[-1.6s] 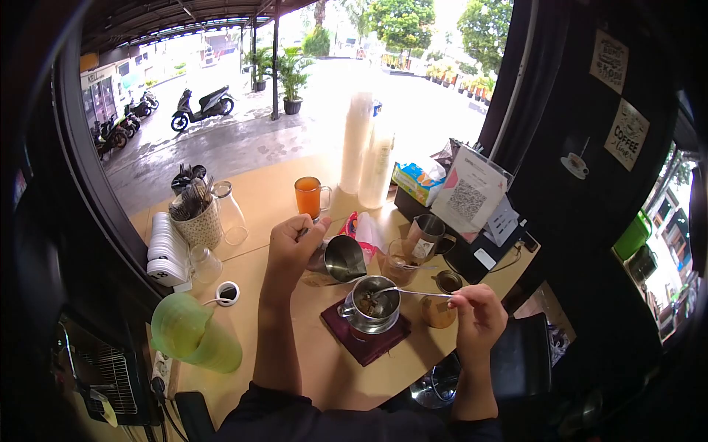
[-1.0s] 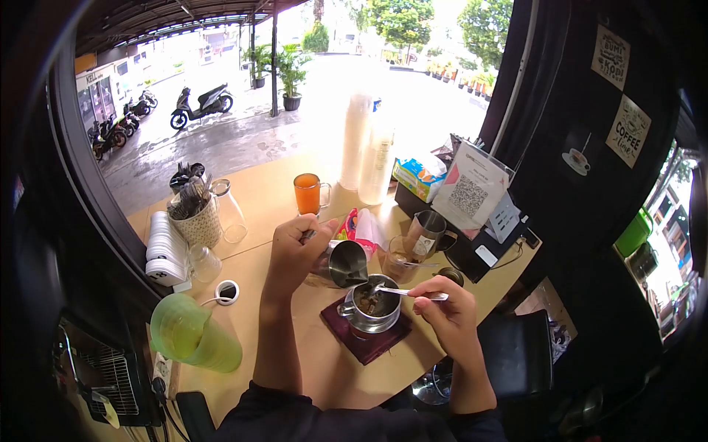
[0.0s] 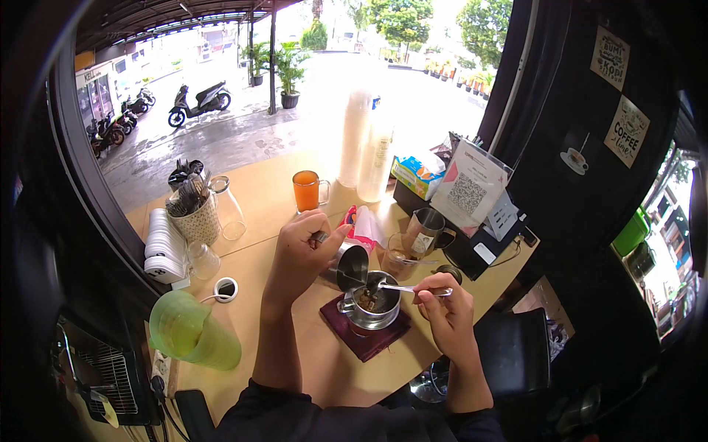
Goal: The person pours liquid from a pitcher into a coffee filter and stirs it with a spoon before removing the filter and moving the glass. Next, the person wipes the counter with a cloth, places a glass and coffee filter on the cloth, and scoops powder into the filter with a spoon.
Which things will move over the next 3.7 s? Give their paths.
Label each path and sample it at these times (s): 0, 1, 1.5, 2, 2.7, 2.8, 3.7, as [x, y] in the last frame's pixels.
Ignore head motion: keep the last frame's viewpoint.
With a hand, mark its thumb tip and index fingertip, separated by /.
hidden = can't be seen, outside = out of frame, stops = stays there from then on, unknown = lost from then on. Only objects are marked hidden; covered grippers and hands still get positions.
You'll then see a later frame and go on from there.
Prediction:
left hand: [342, 229]/[322, 245] [351, 237]/[326, 244] [353, 238]/[328, 245] [356, 241]/[329, 248] stops

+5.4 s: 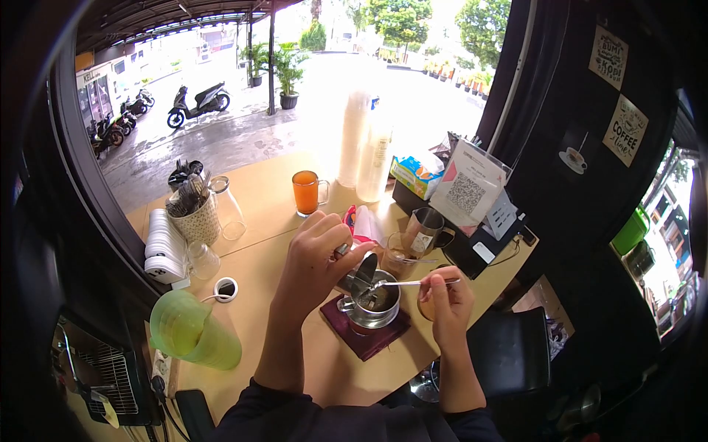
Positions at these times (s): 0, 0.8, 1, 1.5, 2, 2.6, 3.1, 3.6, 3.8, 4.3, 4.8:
small steel pitcher: [358, 271] [358, 272] [358, 272] [354, 267] [354, 271] [356, 271] [355, 271] [355, 270] [355, 271] [337, 258] [319, 286]
left hand: [369, 246]/[338, 250] [365, 245]/[335, 250] [365, 246]/[337, 248] [355, 239]/[329, 244] [359, 243]/[334, 248] [361, 244]/[333, 248] [360, 246]/[335, 248] [362, 244]/[335, 248] [361, 244]/[335, 248] [320, 215]/[310, 237] [293, 253]/[297, 265]

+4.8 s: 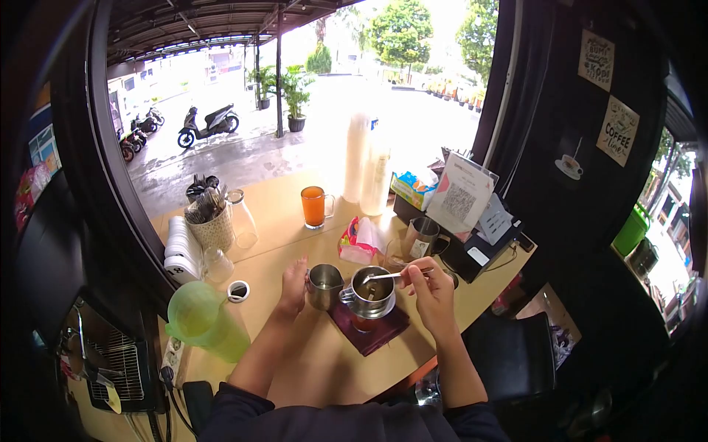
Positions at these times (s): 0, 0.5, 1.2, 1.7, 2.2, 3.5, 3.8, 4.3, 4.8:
metal spoon: [394, 275] [399, 273] [395, 275] [400, 273] [397, 276] [396, 272] [390, 275] [380, 289] [382, 289]
left hand: [301, 257]/[304, 268] [294, 261]/[297, 271] [368, 314]/[369, 261] [376, 310]/[373, 262] stops
right hand: [415, 265]/[407, 271] [417, 263]/[409, 270] [411, 264]/[405, 273] [420, 261]/[413, 269] [415, 261]/[406, 269] [410, 264]/[405, 269] [400, 271]/[400, 272] [372, 304]/[378, 297] [375, 305]/[382, 299]

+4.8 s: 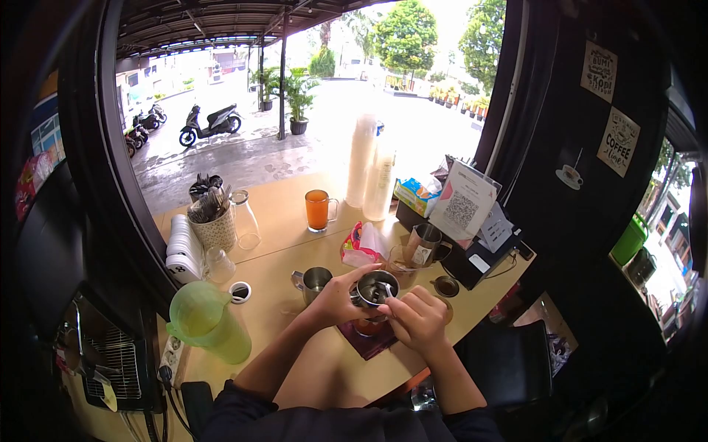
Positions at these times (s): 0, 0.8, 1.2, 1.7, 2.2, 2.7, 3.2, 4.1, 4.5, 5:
metal spoon: [388, 293] [393, 295] [398, 296] [439, 302] [404, 327] hidden hidden [406, 330] stops
steel drip coffee filter: [376, 291] [376, 291] [377, 292] [376, 292] [377, 292] [377, 293] [385, 291] [445, 294] [446, 293] [452, 277]
glass mug of tea: [368, 327] [368, 327] [368, 327] [368, 327] [368, 327] [368, 327] [370, 325] [369, 310] stops
left hand: [381, 313]/[380, 265] [380, 313]/[379, 266] [380, 313]/[377, 269] [379, 313]/[378, 271] [379, 313]/[378, 272] [370, 320]/[375, 262] [369, 332]/[381, 284] [370, 337]/[375, 297] stops
right hand: [382, 309]/[388, 303] [394, 304]/[398, 300] [403, 305]/[408, 302] [472, 311]/[462, 309] [418, 334]/[423, 335] [369, 312]/[396, 266] [369, 307]/[399, 260] [433, 305]/[457, 277] [433, 305]/[458, 277] [442, 284]/[466, 263]

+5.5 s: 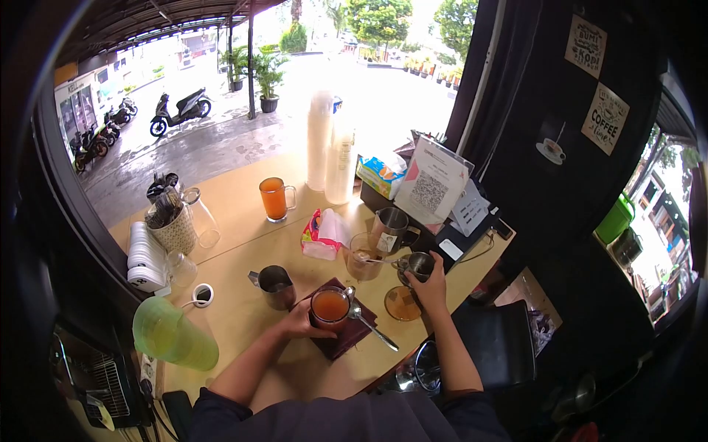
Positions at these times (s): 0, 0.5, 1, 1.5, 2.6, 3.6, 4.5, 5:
glass mug of tea: [330, 308] [330, 308] [330, 308] [330, 307] [326, 294] [261, 219] [254, 217] [254, 213]
right hand: [408, 273]/[432, 252] [406, 273]/[430, 251] [411, 281]/[434, 258] [346, 283]/[342, 286] [334, 255]/[328, 269] [276, 189]/[269, 201] [259, 210]/[270, 208] [256, 224]/[275, 206]

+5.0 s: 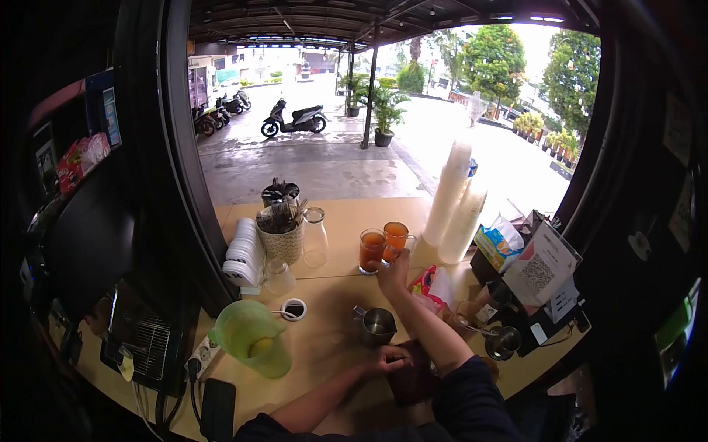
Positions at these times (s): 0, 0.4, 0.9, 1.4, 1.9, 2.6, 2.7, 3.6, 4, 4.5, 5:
small steel pitcher: [377, 327] [377, 327] [377, 327] [377, 327] [377, 328] [368, 322] [360, 326] [307, 382] stops
metal spoon: [445, 383] [445, 383] [445, 383] [445, 383] [440, 379] [444, 376] [445, 372] [333, 391] stops
folded maroon cloth: [413, 375] [413, 375] [413, 375] [413, 375] [413, 375] [413, 375] [413, 375] [419, 372] [409, 370] [369, 326] hidden
left hand: [405, 361]/[410, 364] [407, 362]/[410, 364] [407, 363]/[410, 365] [409, 366]/[416, 361] [389, 344]/[358, 318] [381, 342]/[351, 309] [372, 348]/[341, 312] [323, 404]/[285, 370] [322, 402]/[293, 370] [319, 403]/[293, 374] [318, 408]/[297, 377]
right hand: [371, 262]/[394, 250] [373, 260]/[398, 248] [376, 256]/[398, 250] [442, 357]/[452, 359] [445, 393]/[454, 390] [455, 394]/[457, 387] [455, 390]/[457, 384] [379, 381]/[385, 365] [383, 383]/[388, 355] [341, 329]/[347, 306] unknown

